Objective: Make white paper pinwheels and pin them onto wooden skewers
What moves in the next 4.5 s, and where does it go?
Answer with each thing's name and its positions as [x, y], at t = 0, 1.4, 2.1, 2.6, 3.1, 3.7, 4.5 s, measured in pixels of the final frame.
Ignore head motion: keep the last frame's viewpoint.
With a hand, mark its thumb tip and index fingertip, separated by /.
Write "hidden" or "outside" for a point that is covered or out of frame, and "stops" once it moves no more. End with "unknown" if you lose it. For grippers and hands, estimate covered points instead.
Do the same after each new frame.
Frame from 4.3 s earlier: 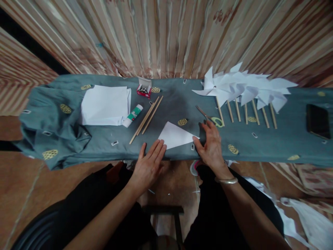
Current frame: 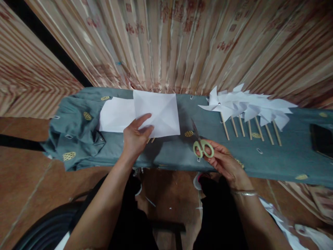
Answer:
creased white paper square: [158, 115] [168, 123] [168, 124] [167, 124] [172, 128] stops
green-handled scissors: [200, 142] [195, 160] stops
left hand: [153, 126]/[150, 116] [162, 135]/[163, 124] [161, 136]/[163, 125] [161, 137]/[163, 125] [165, 141]/[167, 129] [165, 140]/[167, 129] [167, 142]/[168, 130]
right hand: [204, 149]/[200, 142] [195, 168]/[185, 159] [193, 169]/[185, 161] [192, 168]/[184, 161] [192, 169]/[185, 161] [191, 170]/[184, 161] [192, 170]/[187, 157]

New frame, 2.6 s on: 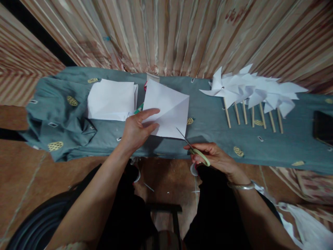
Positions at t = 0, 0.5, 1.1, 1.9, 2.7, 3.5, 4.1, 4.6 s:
creased white paper square: [164, 110] [170, 115] [169, 115] [171, 116] [174, 120] [173, 120] [172, 120] [169, 115]
left hand: [158, 124]/[159, 112] [162, 129]/[165, 116] [161, 128]/[164, 115] [164, 130]/[165, 117] [165, 134]/[167, 120] [165, 135]/[167, 120] [165, 135]/[167, 120] [162, 130]/[162, 116]
right hand: [191, 157]/[182, 150] [191, 158]/[183, 150] [189, 159]/[182, 150] [191, 159]/[185, 146] [189, 159]/[183, 149] [188, 158]/[182, 148] [188, 158]/[183, 149] [193, 158]/[184, 143]

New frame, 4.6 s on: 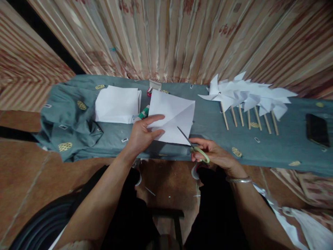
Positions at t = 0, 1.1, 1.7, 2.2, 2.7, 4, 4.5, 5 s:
creased white paper square: [171, 117] [185, 126] [172, 107] [165, 102] [169, 107] [163, 95] [169, 97] [170, 97]
green-handled scissors: [193, 146] [222, 113] [210, 106] [196, 113] [197, 122] [177, 146] [180, 143] [180, 142]
left hand: [164, 131]/[164, 118] [173, 126]/[161, 105] [194, 122]/[185, 114] [166, 109]/[162, 108] [166, 115]/[161, 113] [168, 111]/[163, 107] [174, 115]/[169, 111] [174, 116]/[170, 112]
right hand: [193, 157]/[185, 144] [207, 119]/[210, 112] [197, 107]/[201, 103] [182, 116]/[186, 111] [185, 125]/[188, 118] [170, 153]/[167, 147] [173, 149]/[170, 145] [173, 148]/[170, 144]

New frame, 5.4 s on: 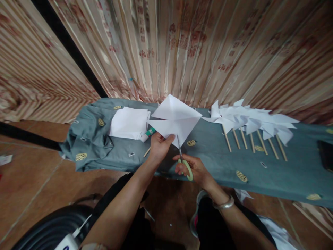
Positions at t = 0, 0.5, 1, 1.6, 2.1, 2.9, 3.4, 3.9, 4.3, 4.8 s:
creased white paper square: [175, 120] [174, 119] [174, 119] [178, 122] [177, 121] [178, 124] [180, 125] [179, 125] [180, 126] [181, 127]
left hand: [176, 135]/[173, 131] [175, 135]/[173, 131] [175, 134]/[172, 131] [177, 138]/[174, 134] [177, 138]/[174, 134] [179, 140]/[176, 138] [180, 141]/[177, 140] [180, 142]/[177, 139] [181, 143]/[177, 142] [181, 144]/[178, 143]

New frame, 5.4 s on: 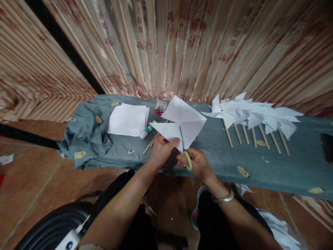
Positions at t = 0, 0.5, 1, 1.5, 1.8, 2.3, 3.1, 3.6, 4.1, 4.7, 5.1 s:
creased white paper square: [180, 123] [179, 122] [172, 118] [184, 136] [189, 145] [181, 126] [150, 117] [153, 117] stops
green-handled scissors: [184, 150] [184, 150] [187, 157] [222, 139] [218, 141] [210, 130] [180, 150] [171, 163] stops
left hand: [180, 140]/[177, 140] [180, 140]/[177, 139] [174, 134]/[171, 131] [178, 151]/[176, 144] [179, 158]/[179, 153] [177, 138]/[177, 135] [147, 124]/[146, 118] [148, 123]/[148, 120] stops
right hand: [175, 156]/[178, 157] [174, 156]/[178, 157] [180, 164]/[179, 160] [220, 134]/[205, 139] [204, 146]/[206, 145] [193, 133]/[195, 131] [172, 151]/[170, 149] [161, 169]/[160, 164] [161, 169]/[160, 165] stops

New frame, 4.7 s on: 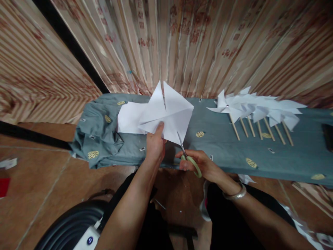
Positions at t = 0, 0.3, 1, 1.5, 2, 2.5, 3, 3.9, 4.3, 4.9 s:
creased white paper square: [167, 115] [166, 114] [166, 115] [165, 114] [169, 117] [173, 118] [172, 117] [175, 120] stops
left hand: [164, 120]/[162, 118] [163, 120]/[161, 118] [163, 120]/[160, 117] [168, 123]/[163, 119] [173, 128]/[170, 124] [176, 131]/[172, 126] [176, 130]/[172, 126] [179, 133]/[176, 130] stops
right hand: [179, 164]/[176, 161] [179, 164]/[177, 160] [178, 165]/[179, 160] [178, 164]/[178, 161] [178, 161]/[178, 159] [178, 159]/[177, 158] [178, 160]/[177, 158] [178, 159]/[178, 153] stops

